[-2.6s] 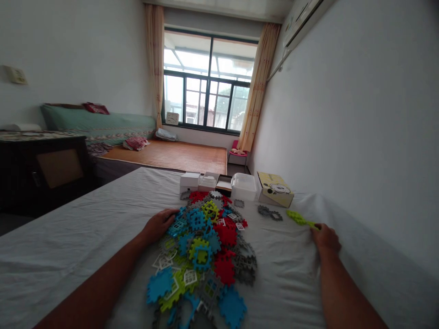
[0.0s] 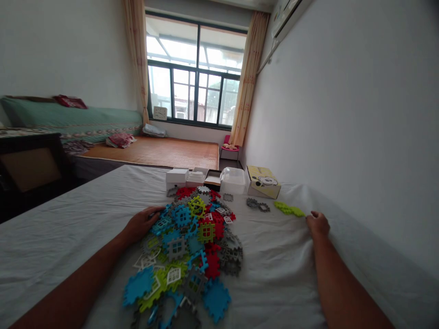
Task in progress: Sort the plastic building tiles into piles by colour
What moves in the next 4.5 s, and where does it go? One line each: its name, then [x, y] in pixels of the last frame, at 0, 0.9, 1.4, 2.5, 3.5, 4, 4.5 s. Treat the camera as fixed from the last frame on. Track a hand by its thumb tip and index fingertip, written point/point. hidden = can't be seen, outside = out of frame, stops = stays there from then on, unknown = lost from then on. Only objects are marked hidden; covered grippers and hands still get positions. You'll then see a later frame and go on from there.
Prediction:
lime green window tile: [206, 232] [204, 232] [276, 200] [281, 213] stops
lime green frame tile: hidden hidden hidden hidden hidden [155, 252] [169, 252]
right hand: [307, 215]/[310, 212] [209, 250]/[204, 230] [272, 204]/[276, 200] [246, 210]/[243, 206] [192, 219]/[182, 213] [181, 242]/[173, 234] [184, 235]/[191, 230]

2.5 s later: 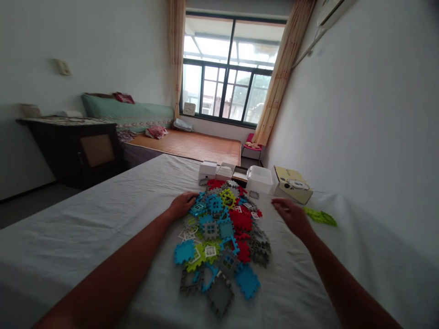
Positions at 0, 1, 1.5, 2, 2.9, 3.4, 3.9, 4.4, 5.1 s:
lime green frame tile: hidden hidden [207, 224] [216, 227] [333, 217] [323, 214] stops
solid red tile: hidden hidden hidden hidden [244, 218] [244, 218] [244, 218] [244, 220] [314, 206]
right hand: [278, 207]/[273, 203] [226, 206]/[218, 200] [216, 223]/[210, 215] [219, 218]/[224, 215] [346, 219]/[347, 222] [332, 217]/[332, 216] [282, 207]/[279, 204] [253, 223]/[251, 218] [322, 210]/[321, 209]

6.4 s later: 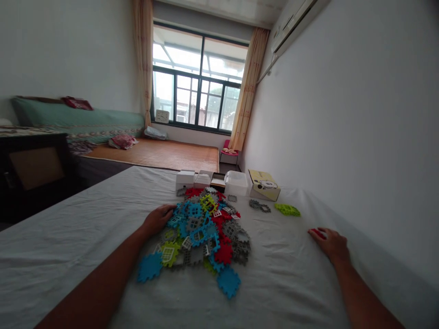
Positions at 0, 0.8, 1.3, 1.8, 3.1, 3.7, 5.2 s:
red frame tile: hidden [215, 223] [250, 210] [311, 223] [321, 236] [321, 236] hidden
solid red tile: hidden hidden [225, 228] [225, 228] [225, 228] [247, 227] [311, 234]
solid red tile: [224, 253] [224, 253] [224, 253] [224, 253] [224, 253] [224, 253] [232, 239]
right hand: [313, 232]/[318, 230] [220, 231]/[218, 220] [255, 210]/[255, 208] [320, 224]/[321, 225] [234, 236]/[227, 222] [255, 227]/[254, 222] [235, 247]/[231, 232]

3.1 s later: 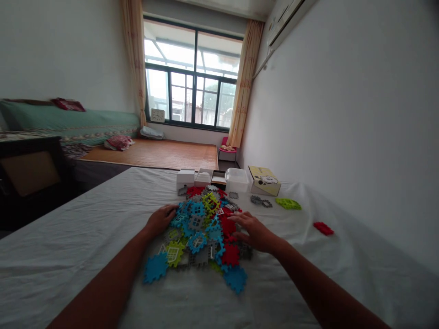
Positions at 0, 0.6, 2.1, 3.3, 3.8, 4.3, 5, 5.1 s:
solid red tile: [228, 226] [250, 223] [313, 227] stops
solid red tile: [230, 255] [230, 255] [236, 235] [323, 226] stops
grey tile: hidden hidden hidden [236, 222] [248, 217] [256, 210] [263, 203] [263, 203]
right hand: [237, 233]/[230, 219] [258, 222]/[257, 218] [239, 243]/[234, 228] [243, 221]/[240, 215] [244, 222]/[241, 218] unknown

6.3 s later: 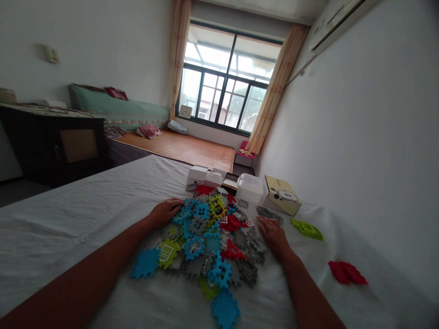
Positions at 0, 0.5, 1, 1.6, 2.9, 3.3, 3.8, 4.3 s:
grey tile: [250, 236] [252, 235] [253, 236] [277, 229] [268, 230] [269, 231] [271, 227] [271, 227]
grey frame tile: [257, 247] [257, 247] [257, 247] [257, 247] [257, 247] [257, 247] [258, 250] [280, 227]
right hand: [263, 226]/[260, 218] [252, 243]/[250, 231] [253, 239]/[249, 232] [275, 231]/[279, 231] [265, 226]/[268, 220] [265, 235]/[263, 231] [264, 262]/[253, 238] [275, 227]/[278, 224]

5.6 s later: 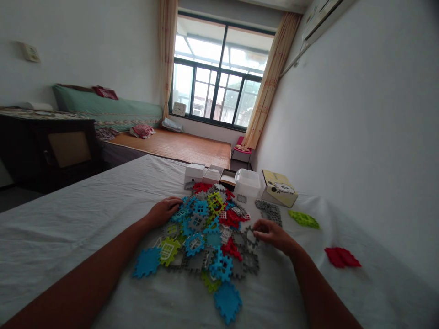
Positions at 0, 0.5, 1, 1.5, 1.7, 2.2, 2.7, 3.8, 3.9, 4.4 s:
grey frame tile: [251, 235] [258, 229] [268, 216] [268, 216] [267, 213] [270, 214] hidden hidden hidden hidden
grey frame tile: hidden [240, 240] [240, 240] [240, 240] [240, 240] [246, 238] [264, 215] [264, 211] stops
right hand: [255, 236]/[254, 234] [256, 238]/[255, 225] [263, 220]/[268, 216] [268, 220]/[270, 217] [268, 219]/[268, 217] [244, 248]/[240, 234] [262, 222]/[263, 219] [258, 264]/[248, 240] [259, 275]/[246, 245] [256, 268]/[249, 247]

